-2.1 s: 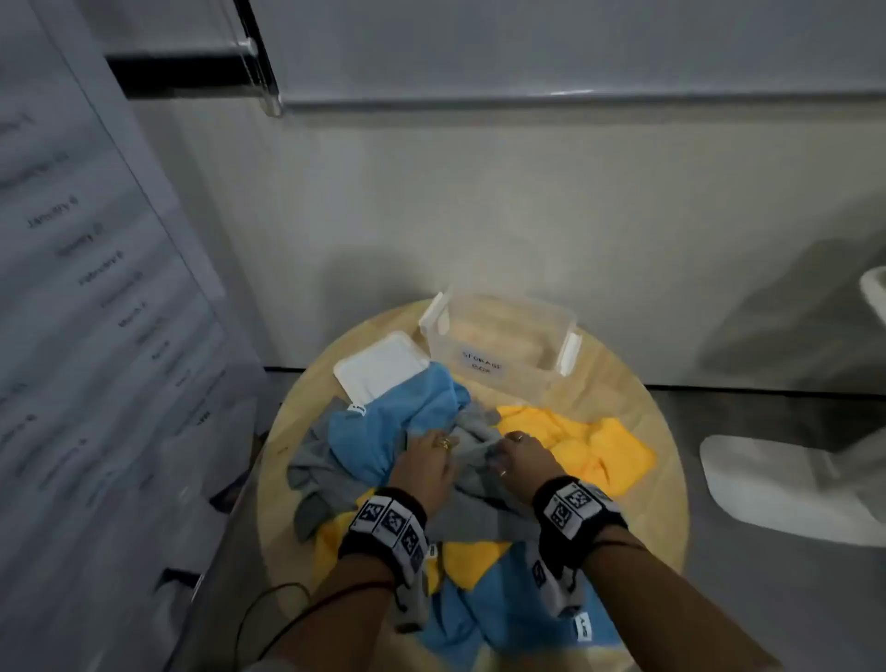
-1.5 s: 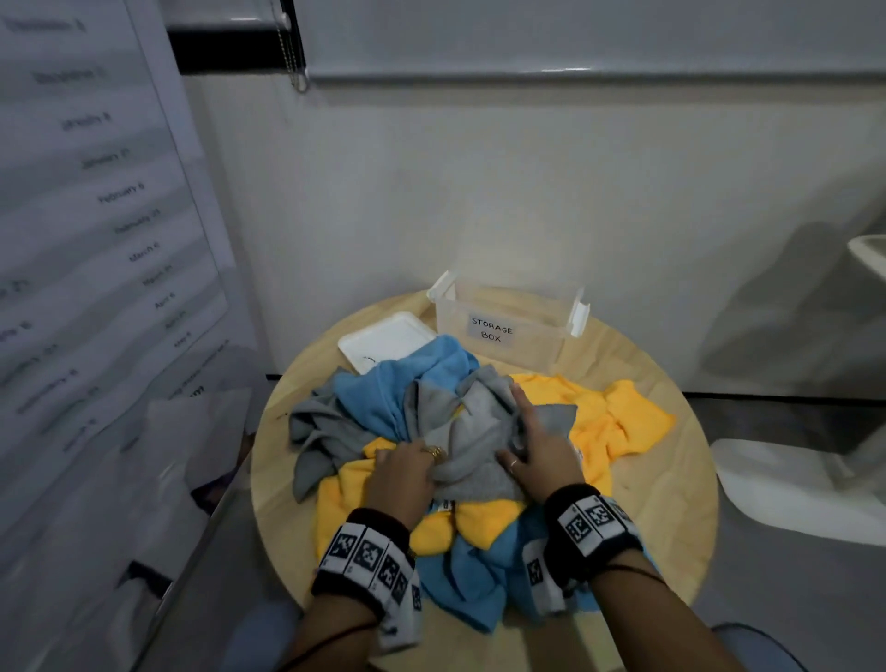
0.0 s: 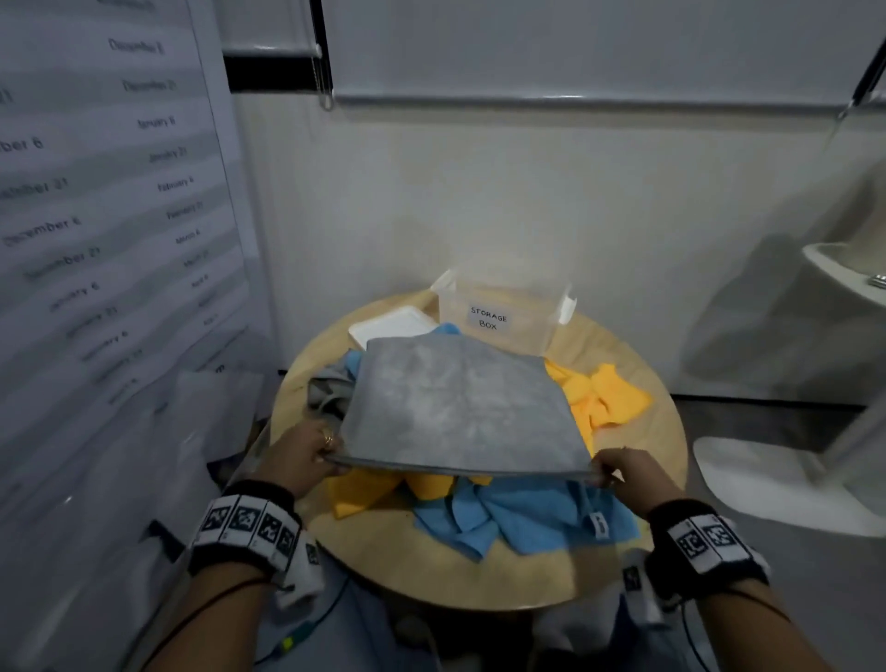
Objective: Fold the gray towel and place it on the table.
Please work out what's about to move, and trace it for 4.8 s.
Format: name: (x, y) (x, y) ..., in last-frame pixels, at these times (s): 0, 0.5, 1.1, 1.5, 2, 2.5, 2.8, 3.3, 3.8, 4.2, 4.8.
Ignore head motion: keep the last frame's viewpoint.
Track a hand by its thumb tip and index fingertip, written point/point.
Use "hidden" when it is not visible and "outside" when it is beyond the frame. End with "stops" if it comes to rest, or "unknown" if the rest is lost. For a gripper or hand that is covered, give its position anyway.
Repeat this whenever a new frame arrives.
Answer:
gray towel: (460, 406) (460, 420) (459, 417) (447, 424) (447, 420) (461, 370) (473, 357) (471, 394) (471, 437) (473, 459) (465, 470)
left hand: (346, 471)/(344, 459) (329, 426)/(334, 431) (339, 370)/(334, 387) (352, 374)/(342, 387) (353, 355)/(354, 373) (332, 324)/(339, 320) (332, 317)/(338, 312) (303, 344)/(313, 343) (431, 361)/(423, 369) (467, 404)/(462, 396) (462, 392)/(462, 386)
right hand: (605, 482)/(596, 487) (598, 455)/(594, 469) (567, 375)/(567, 394) (540, 397)/(541, 411) (540, 383)/(538, 389) (585, 309)/(581, 313) (622, 313)/(612, 311) (637, 360)/(629, 358) (519, 366)/(515, 366) (480, 404)/(485, 393) (484, 421)/(464, 391)

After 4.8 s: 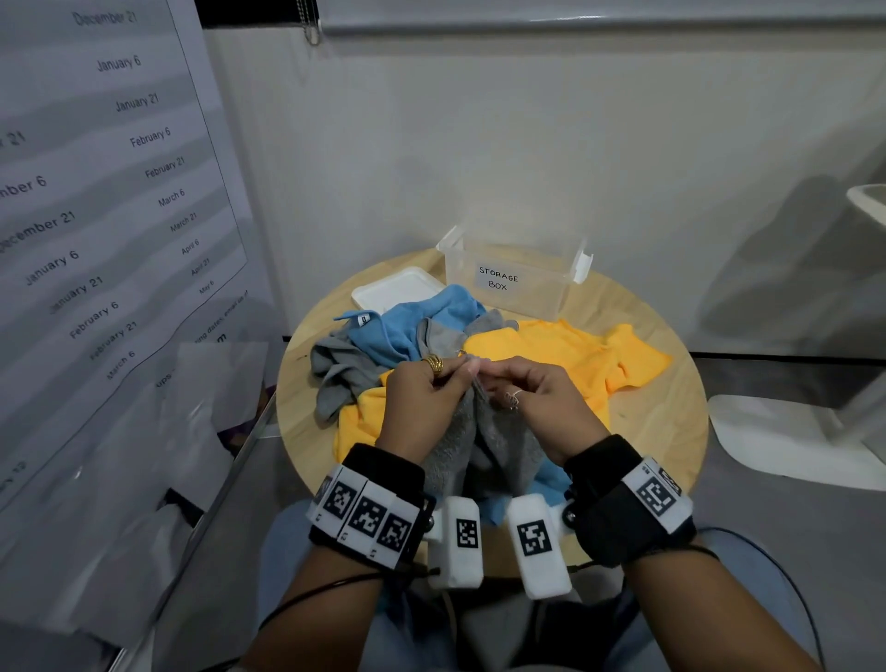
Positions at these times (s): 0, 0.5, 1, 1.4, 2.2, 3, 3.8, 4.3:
gray towel: (478, 443) (454, 414) (447, 342) (472, 285) (496, 409) (641, 387) (670, 364) (666, 357)
yellow towel: (602, 358) (602, 358) (602, 358) (602, 358) (602, 358) (602, 358) (578, 330) (565, 326)
left hand: (473, 361)/(473, 354) (433, 320)/(447, 336) (368, 256)/(374, 274) (425, 334)/(420, 312) (470, 397)/(447, 409) (574, 362)/(570, 319) (575, 404)/(558, 366) (565, 376)/(562, 351)
right hand: (498, 391)/(475, 360) (476, 425)/(485, 373) (502, 325)/(511, 290) (540, 324)/(536, 312) (531, 399)/(550, 421) (682, 360)/(688, 359) (601, 408)/(634, 381) (595, 409)/(629, 379)

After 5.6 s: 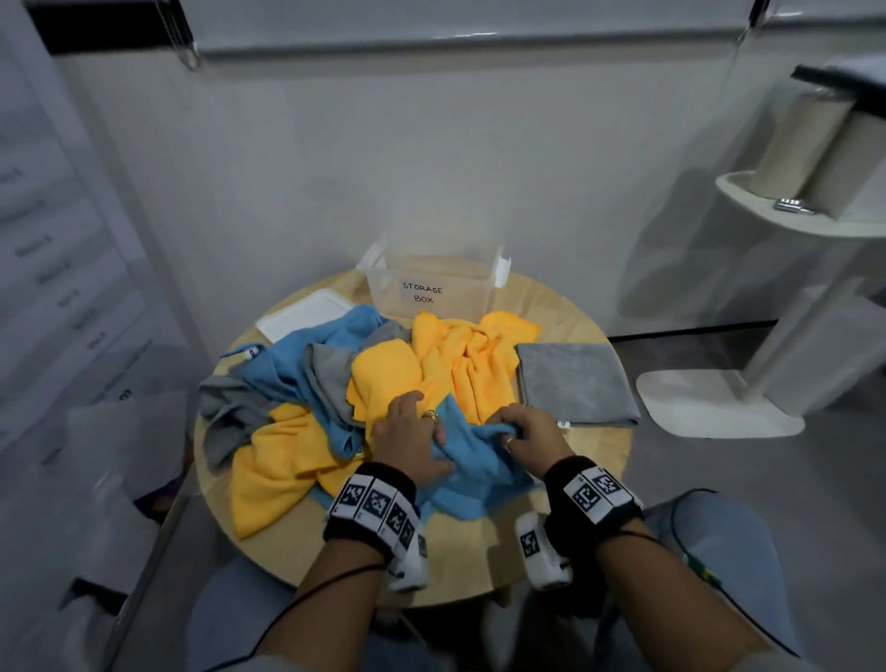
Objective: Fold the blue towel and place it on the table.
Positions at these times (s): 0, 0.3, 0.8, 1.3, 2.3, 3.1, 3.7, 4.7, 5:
blue towel: (473, 464) (498, 436) (479, 433) (432, 449) (404, 435) (426, 493) (427, 474) (415, 426) (426, 477)
left hand: (452, 459)/(442, 439) (485, 401)/(475, 390) (415, 334)/(398, 360) (275, 362)/(293, 337) (281, 468)/(253, 430) (315, 470)/(311, 473) (280, 440)/(284, 419) (237, 372)/(242, 393) (362, 423)/(354, 437)
right hand: (507, 439)/(485, 434) (529, 380)/(489, 369) (538, 306)/(530, 300) (564, 365)/(560, 363) (554, 375)/(549, 389) (510, 433)/(516, 433) (556, 396)/(552, 375) (564, 335)/(570, 350) (474, 392)/(493, 401)

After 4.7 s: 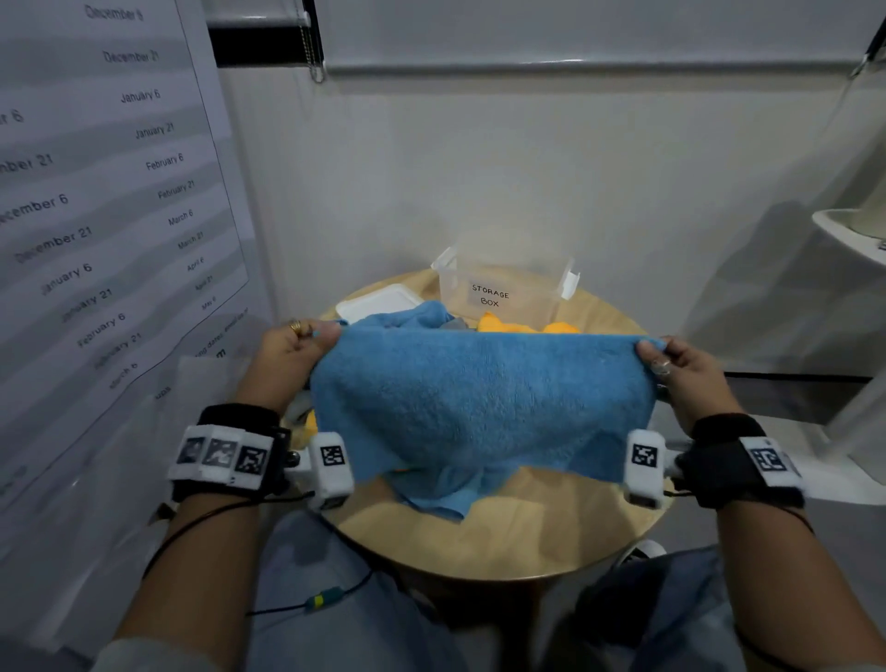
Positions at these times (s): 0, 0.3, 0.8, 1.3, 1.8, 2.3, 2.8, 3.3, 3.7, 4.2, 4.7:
blue towel: (482, 402) (483, 453) (491, 472) (484, 480) (473, 463) (448, 464) (439, 457) (489, 484) (475, 467) (457, 453) (558, 413)
left hand: (336, 332)/(338, 349) (433, 394)/(424, 405) (471, 403)/(471, 427) (469, 408)/(478, 423) (440, 386)/(450, 392) (414, 368)/(425, 385) (373, 369)/(394, 368) (506, 413)/(492, 364) (455, 365)/(451, 368) (425, 367)/(421, 368) (501, 340)/(499, 350)
right hand: (634, 340)/(638, 355) (538, 384)/(555, 394) (494, 412)/(491, 405) (485, 426)/(475, 404) (484, 467)/(488, 416) (483, 472)/(493, 442) (488, 465)/(499, 440) (483, 425)/(500, 378) (520, 466)/(515, 462) (532, 448)/(525, 437) (643, 381)/(642, 380)

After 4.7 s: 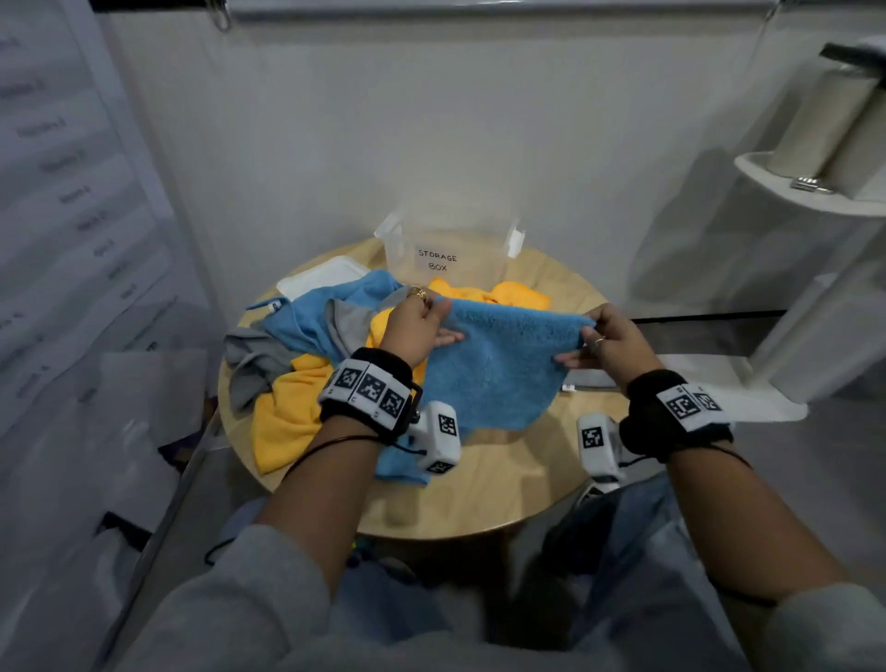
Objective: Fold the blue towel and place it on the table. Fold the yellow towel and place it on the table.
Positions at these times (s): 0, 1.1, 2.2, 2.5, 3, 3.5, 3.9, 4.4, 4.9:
blue towel: (501, 366) (570, 423) (593, 387) (574, 399) stops
yellow towel: (379, 330) (379, 330) (476, 246) (410, 281) (276, 138) hidden (309, 263) (216, 84) (338, 307)
left hand: (446, 301)/(445, 312) (558, 440)/(571, 400) (453, 360)/(439, 321) (411, 375)/(397, 374) (387, 258)/(440, 239) (339, 293)/(330, 296) (319, 252)/(320, 230) (251, 240)/(271, 202) (372, 437)/(394, 401)
right hand: (585, 328)/(584, 327) (576, 437)/(585, 393) (526, 385)/(531, 364) (437, 384)/(457, 395) (441, 304)/(465, 243) (435, 261)/(439, 264) (454, 218)/(458, 223) (442, 263)/(450, 238) (437, 431)/(416, 404)

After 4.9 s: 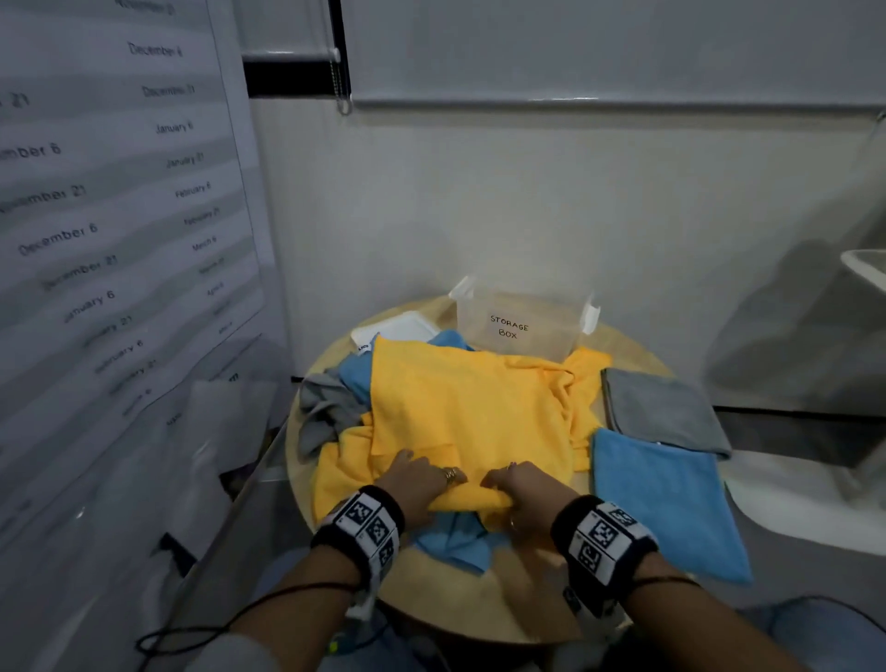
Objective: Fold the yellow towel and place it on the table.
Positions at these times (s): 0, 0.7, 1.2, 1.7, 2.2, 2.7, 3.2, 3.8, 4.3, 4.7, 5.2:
yellow towel: (468, 418) (467, 431) (457, 447) (456, 423) (460, 426) (479, 413) (481, 354) (473, 414) (485, 442) (481, 461) (476, 464)
left hand: (433, 511)/(458, 474) (345, 477)/(337, 478) (354, 439)/(337, 437) (369, 346)/(369, 355) (385, 342)/(379, 365) (401, 346)/(392, 363) (343, 305)/(346, 317) (355, 355)/(361, 367) (470, 389)/(453, 383) (472, 398)/(468, 394) (467, 392)/(457, 392)
right hand: (502, 516)/(481, 481) (630, 485)/(628, 489) (583, 445)/(592, 462) (563, 394)/(566, 403) (550, 393)/(552, 402) (592, 372)/(593, 372) (636, 331)/(629, 335) (622, 368)/(616, 367) (504, 381)/(513, 383) (482, 398)/(488, 396) (486, 428)/(457, 404)

